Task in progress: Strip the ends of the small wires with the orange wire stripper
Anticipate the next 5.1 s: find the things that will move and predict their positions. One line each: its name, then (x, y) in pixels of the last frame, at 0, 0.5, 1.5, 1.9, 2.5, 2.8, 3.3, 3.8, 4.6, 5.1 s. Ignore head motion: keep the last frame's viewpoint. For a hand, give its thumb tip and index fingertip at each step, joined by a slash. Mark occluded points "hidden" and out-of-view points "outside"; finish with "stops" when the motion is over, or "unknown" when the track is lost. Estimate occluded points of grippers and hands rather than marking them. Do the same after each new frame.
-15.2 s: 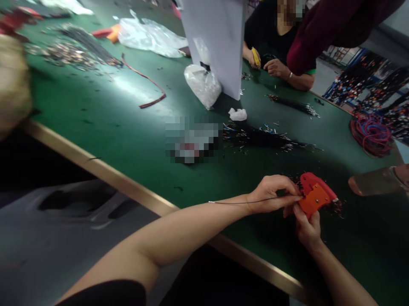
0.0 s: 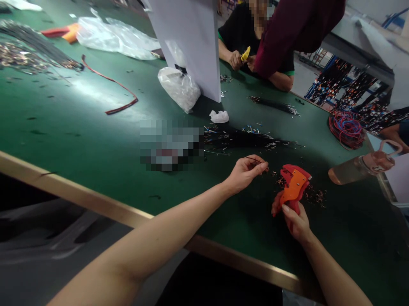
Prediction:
orange and red wire stripper: (292, 188) (300, 190) (292, 186) (290, 189) (304, 187) (292, 186) (290, 187) (292, 188) stops
thin black wire: (239, 156) (243, 168) (214, 156) (216, 150) (215, 158) (227, 172) (228, 184) (230, 184) (237, 192) (238, 192)
left hand: (272, 164)/(267, 169) (277, 181)/(275, 183) (253, 146)/(252, 152) (249, 141)/(247, 148) (257, 150)/(255, 157) (268, 168)/(266, 173) (273, 176)/(271, 180) (275, 178)/(273, 183) (280, 189)/(280, 193) (280, 191)/(280, 193)
right hand: (283, 206)/(278, 199) (294, 208)/(284, 194) (295, 199)/(296, 180) (298, 204)/(294, 183) (291, 203)/(292, 191) (281, 205)/(281, 193) (280, 207)/(280, 193) (281, 207)/(281, 192) (281, 205)/(280, 197) (283, 200)/(282, 204)

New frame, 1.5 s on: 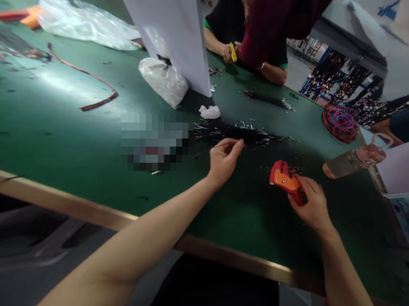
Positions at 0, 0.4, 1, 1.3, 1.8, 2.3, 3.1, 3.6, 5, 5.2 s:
orange and red wire stripper: (286, 181) (284, 184) (298, 182) (286, 182) (284, 183) (286, 184) stops
thin black wire: (203, 153) (205, 146) (205, 156) (218, 169) (219, 182) (222, 182) (229, 190) (231, 190) (225, 176) (222, 158)
left hand: (245, 142)/(244, 148) (240, 136)/(240, 143) (249, 146)/(248, 153) (262, 164)/(260, 169) (266, 172)/(265, 176) (268, 174)/(266, 180) (273, 185)/(273, 189) (274, 187)/(273, 189) (267, 171)/(266, 175) (259, 160)/(258, 163)
right hand: (290, 194)/(291, 176) (293, 199)/(288, 178) (285, 198)/(286, 186) (275, 201)/(275, 189) (274, 203)/(274, 189) (275, 203)/(275, 188) (276, 201)/(274, 193) (277, 196)/(277, 200) (275, 204)/(271, 193) (278, 204)/(271, 192)

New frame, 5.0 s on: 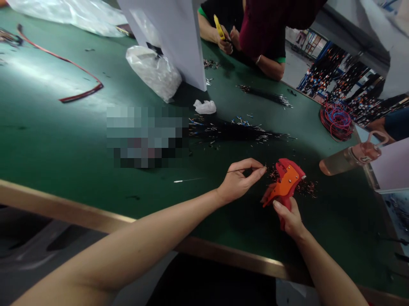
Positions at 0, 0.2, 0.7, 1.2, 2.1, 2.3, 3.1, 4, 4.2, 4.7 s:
orange and red wire stripper: (284, 185) (285, 184) (280, 190) (279, 190) (278, 192) (279, 192) (282, 185) (279, 189) (278, 190) (283, 188)
thin black wire: (222, 173) (219, 155) (225, 152) (225, 153) (226, 155) (226, 155) (225, 152) (224, 153) (225, 153) (227, 155)
left hand: (265, 169)/(264, 173) (257, 158)/(256, 161) (260, 162)/(257, 166) (262, 166)/(256, 170) (265, 167)/(259, 170) (265, 167)/(260, 170) (262, 162)/(257, 165) (264, 164)/(258, 169) (265, 165)/(259, 168) (266, 167)/(261, 169)
right hand: (273, 202)/(269, 191) (276, 202)/(269, 189) (276, 214)/(262, 196) (273, 212)/(263, 198) (266, 211)/(267, 216) (268, 213)/(264, 207) (270, 203)/(265, 194) (269, 207)/(263, 202) (268, 206)/(263, 204) (271, 202)/(272, 213)

